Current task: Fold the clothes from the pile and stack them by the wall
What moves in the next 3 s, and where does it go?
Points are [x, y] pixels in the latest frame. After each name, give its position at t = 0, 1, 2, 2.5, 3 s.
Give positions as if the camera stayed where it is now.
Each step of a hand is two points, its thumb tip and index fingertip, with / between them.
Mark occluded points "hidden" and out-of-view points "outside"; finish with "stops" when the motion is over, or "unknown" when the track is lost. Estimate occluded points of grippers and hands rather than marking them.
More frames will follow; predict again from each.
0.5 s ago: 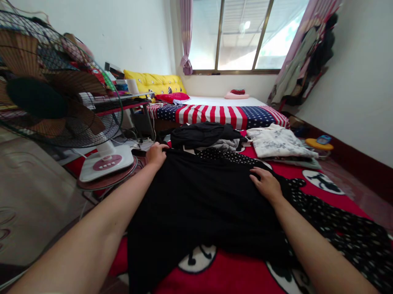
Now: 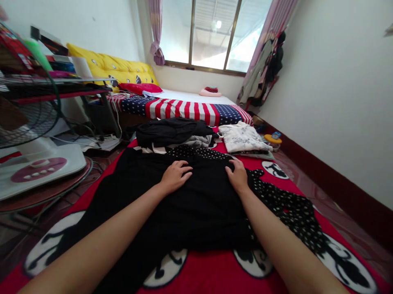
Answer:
plain black garment: [184, 208] [199, 192] [189, 183] [195, 187] [204, 171]
left hand: [191, 173]/[193, 170] [209, 149]/[208, 138] [189, 209]/[192, 189] [135, 209]/[145, 203] [159, 172]/[156, 176]
right hand: [227, 167]/[228, 161] [228, 152]/[231, 144] [218, 187]/[217, 178] [224, 225]/[223, 213] [220, 221]/[212, 211]

